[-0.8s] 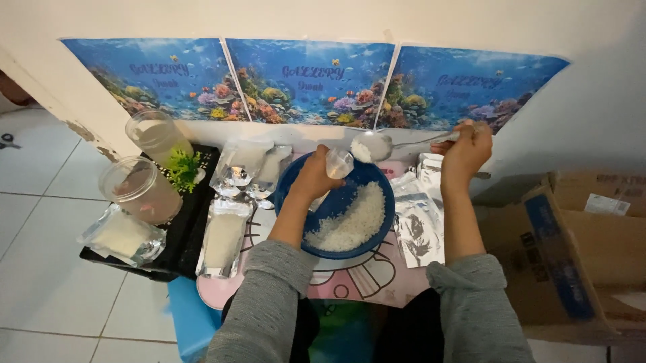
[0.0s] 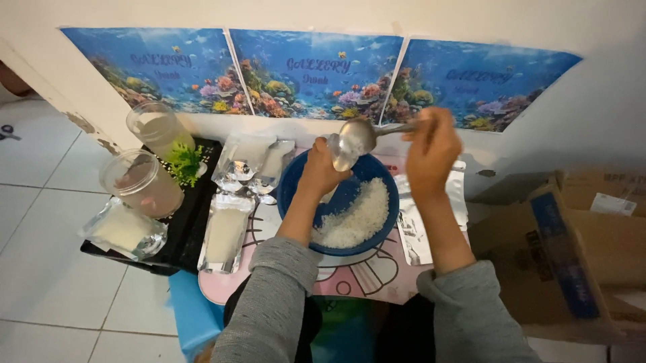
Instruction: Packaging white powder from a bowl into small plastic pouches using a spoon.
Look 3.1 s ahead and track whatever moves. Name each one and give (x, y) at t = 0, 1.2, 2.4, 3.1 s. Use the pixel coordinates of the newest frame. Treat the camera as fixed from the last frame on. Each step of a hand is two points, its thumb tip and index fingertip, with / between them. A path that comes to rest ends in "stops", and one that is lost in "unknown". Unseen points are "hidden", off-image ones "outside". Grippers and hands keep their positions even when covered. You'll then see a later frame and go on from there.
metal spoon: (384, 131) (347, 185) (398, 143) (401, 134)
right hand: (424, 114)/(418, 118) (352, 164)/(349, 167) (456, 115)/(445, 124) (462, 111)/(452, 117)

